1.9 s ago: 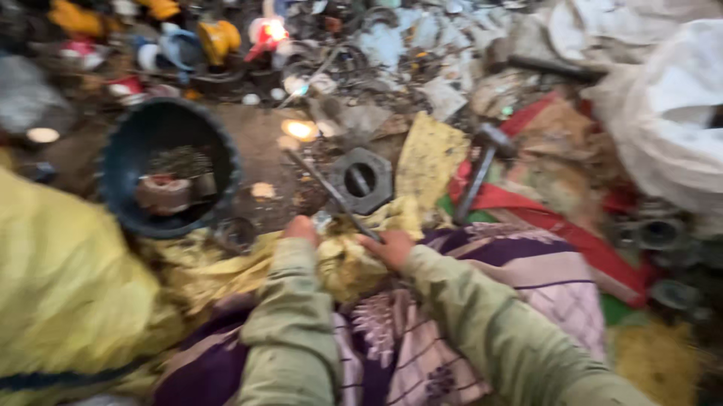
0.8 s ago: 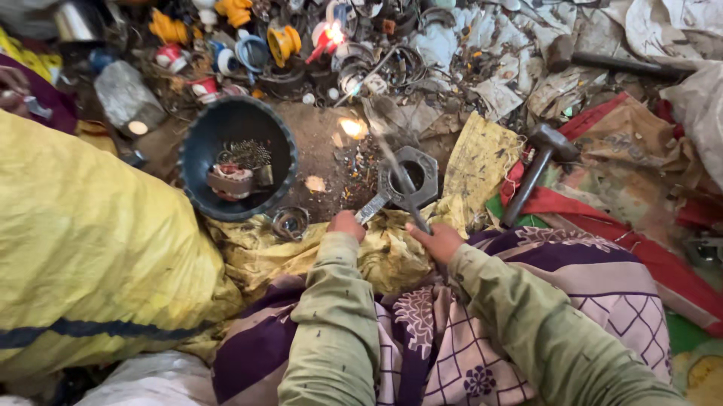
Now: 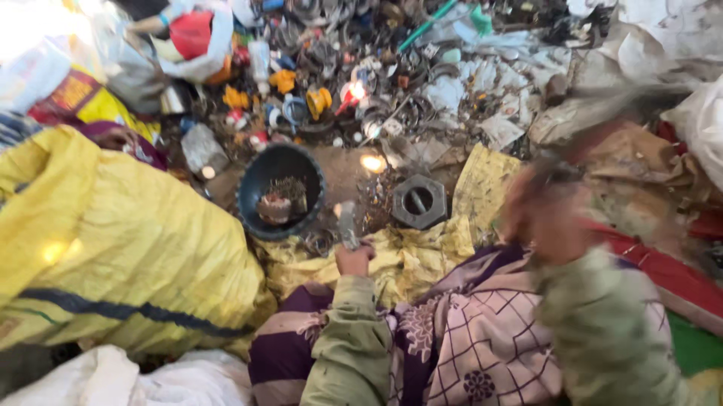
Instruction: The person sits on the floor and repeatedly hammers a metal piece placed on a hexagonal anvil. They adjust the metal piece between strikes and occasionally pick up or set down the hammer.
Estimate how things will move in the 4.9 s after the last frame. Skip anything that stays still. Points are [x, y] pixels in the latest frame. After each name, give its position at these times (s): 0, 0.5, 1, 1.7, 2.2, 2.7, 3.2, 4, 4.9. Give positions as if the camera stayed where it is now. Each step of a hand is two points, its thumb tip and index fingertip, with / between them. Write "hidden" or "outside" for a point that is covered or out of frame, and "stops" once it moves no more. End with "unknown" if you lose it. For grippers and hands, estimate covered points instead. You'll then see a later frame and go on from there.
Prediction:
curved machete knife: [587, 138] [470, 176] [475, 201] [468, 202] [470, 201] [471, 207] [471, 205] [465, 213] [453, 216]
silver curved metal piece: [348, 226] [389, 226] [322, 148] [330, 149] stops
dark curved brake shoe: hidden hidden hidden [366, 124] [368, 135] [366, 131] [368, 194] [397, 233] [398, 246]
thin metal rod: [386, 121] [386, 121] [386, 121] [386, 121] [386, 121] [386, 121] [386, 121] [386, 121] [419, 169]
left hand: [371, 248]/[368, 245] [406, 244]/[394, 238] [351, 184]/[327, 169] [370, 132]/[348, 129] [377, 142]/[355, 137] [377, 134]/[371, 135] [373, 231]/[355, 218] [392, 260]/[378, 250] [406, 256]/[388, 244]
right hand: [527, 174]/[526, 197] [460, 213]/[465, 225] [459, 229]/[462, 238] [445, 255]/[450, 263] [443, 254]/[449, 262] [440, 256]/[445, 264] [449, 233]/[450, 240] [454, 250]/[460, 252] [426, 179]/[439, 166]

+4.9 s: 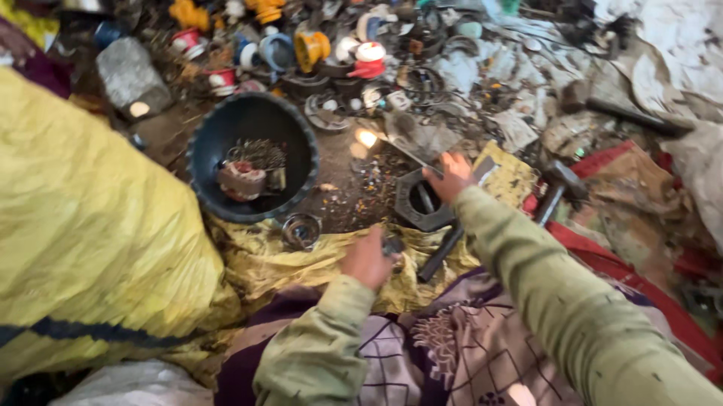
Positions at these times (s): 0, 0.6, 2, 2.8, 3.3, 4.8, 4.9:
curved machete knife: [458, 226] [458, 226] [458, 226] [458, 226] [458, 226] [509, 219] [505, 217]
dark curved brake shoe: [391, 244] [395, 237] [370, 224] [376, 230] [361, 235] [390, 220] [388, 220]
thin metal rod: [409, 155] [473, 153] hidden hidden hidden hidden hidden
left hand: [398, 255]/[377, 239] [403, 251]/[385, 231] [376, 234]/[362, 234] [378, 240]/[365, 224] [346, 241]/[340, 236] [382, 241]/[371, 220] [379, 241]/[370, 231]
right hand: [422, 169]/[437, 156] [457, 151]/[452, 146] outside [472, 225]/[468, 220] [457, 235]/[455, 237] [494, 224]/[487, 243] [482, 233]/[477, 248]

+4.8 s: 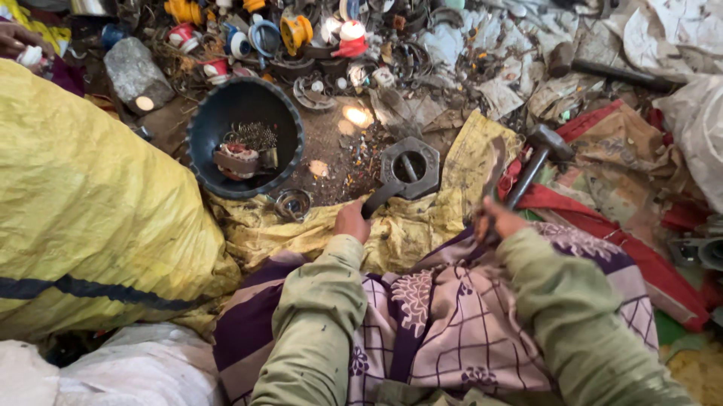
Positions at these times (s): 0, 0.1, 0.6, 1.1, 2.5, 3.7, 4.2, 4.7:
curved machete knife: [489, 186] [483, 183] [409, 202] [421, 96] [395, 170] [401, 156] [468, 184] [465, 185]
dark curved brake shoe: [382, 196] [381, 197] [381, 197] [385, 196] [387, 195] [389, 197] [396, 203] [395, 191]
left hand: [375, 217]/[364, 197] [373, 217]/[364, 208] [372, 213]/[367, 209] [375, 214]/[368, 206] [372, 207]/[370, 204] [384, 215]/[368, 199] [384, 226]/[379, 208] [386, 191]/[384, 190]
right hand: [485, 196]/[478, 215] [472, 205]/[468, 220] [424, 227]/[436, 222] [444, 209]/[449, 213] [421, 217]/[433, 221] [432, 211]/[443, 227] [453, 204]/[455, 218] [443, 216]/[449, 224]

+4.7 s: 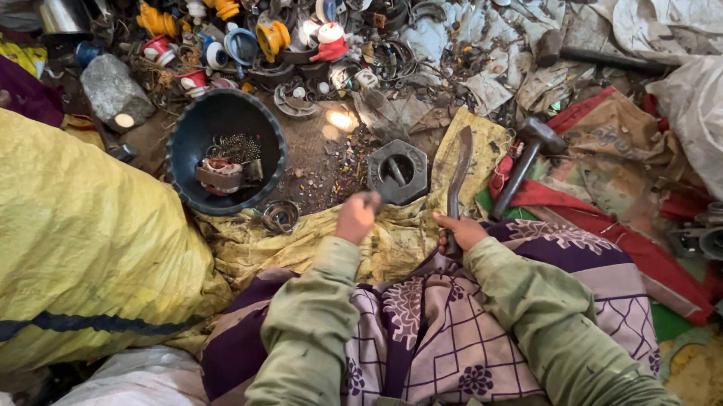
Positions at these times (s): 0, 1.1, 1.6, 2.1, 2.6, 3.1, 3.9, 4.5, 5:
dark curved brake shoe: [386, 193] [364, 182] [370, 191] [364, 188] [375, 202] [356, 189] [358, 189] [360, 191] [375, 214]
left hand: [377, 194]/[375, 193] [371, 202]/[368, 194] [382, 214]/[372, 211] [369, 201]/[371, 202] [382, 219]/[371, 213] [354, 203]/[347, 201] [351, 190]/[361, 189] [343, 189]/[358, 192] [379, 234]/[363, 198]

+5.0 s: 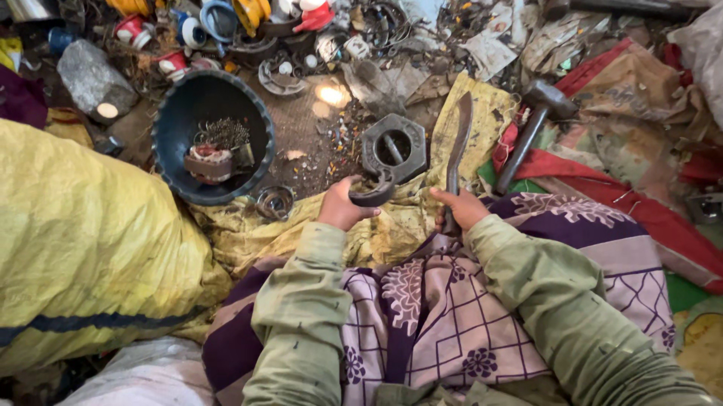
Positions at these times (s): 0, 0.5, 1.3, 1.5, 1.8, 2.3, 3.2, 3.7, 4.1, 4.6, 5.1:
curved machete knife: [456, 156] [455, 155] [459, 152] [459, 153] [458, 153] [457, 157] [497, 154] [706, 37] [480, 149] [431, 135] hidden
dark curved brake shoe: [374, 192] [364, 183] [409, 172] [346, 167] [386, 166] [395, 159] [404, 153] [410, 154] [411, 153] [416, 160] [406, 155]
left hand: [380, 212]/[361, 176] [368, 196]/[345, 167] [404, 213]/[400, 193] [355, 175]/[351, 180] [388, 185]/[374, 174] [389, 173]/[379, 154] [389, 173]/[381, 152] [399, 170]/[388, 151] [396, 167]/[391, 150] [400, 172]/[398, 151] [393, 170]/[386, 153]
right hand: [434, 191]/[441, 196] [432, 191]/[441, 196] [435, 193]/[440, 201] [435, 190]/[441, 196] [434, 191]/[440, 196] [432, 194]/[439, 200] [468, 161]/[477, 157] [560, 148]/[558, 150] [480, 173]/[478, 179] [458, 184]/[467, 203] [471, 159]/[475, 167]

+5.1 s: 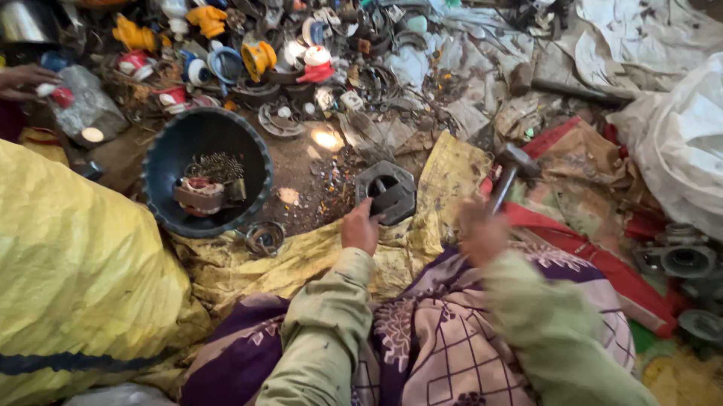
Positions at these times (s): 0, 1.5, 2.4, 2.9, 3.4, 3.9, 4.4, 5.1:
curved machete knife: hidden [469, 190] [455, 199] [453, 199] [454, 197] [455, 197] [454, 198] [449, 192]
dark curved brake shoe: [389, 201] [385, 207] [387, 209] [386, 223] [380, 207] [381, 209] [381, 209] [321, 230]
left hand: [377, 215]/[370, 197] [360, 215]/[359, 203] [378, 224]/[366, 203] [364, 216]/[359, 213] [362, 226]/[349, 220] [351, 222]/[342, 218] [365, 233]/[353, 222] [344, 273]/[329, 242]
right hand: [454, 209]/[455, 216] [471, 203]/[465, 225] [439, 226]/[443, 232] [436, 226]/[442, 231] [435, 224]/[442, 231] [436, 225]/[443, 231] [437, 225]/[444, 232] [428, 219]/[435, 227]

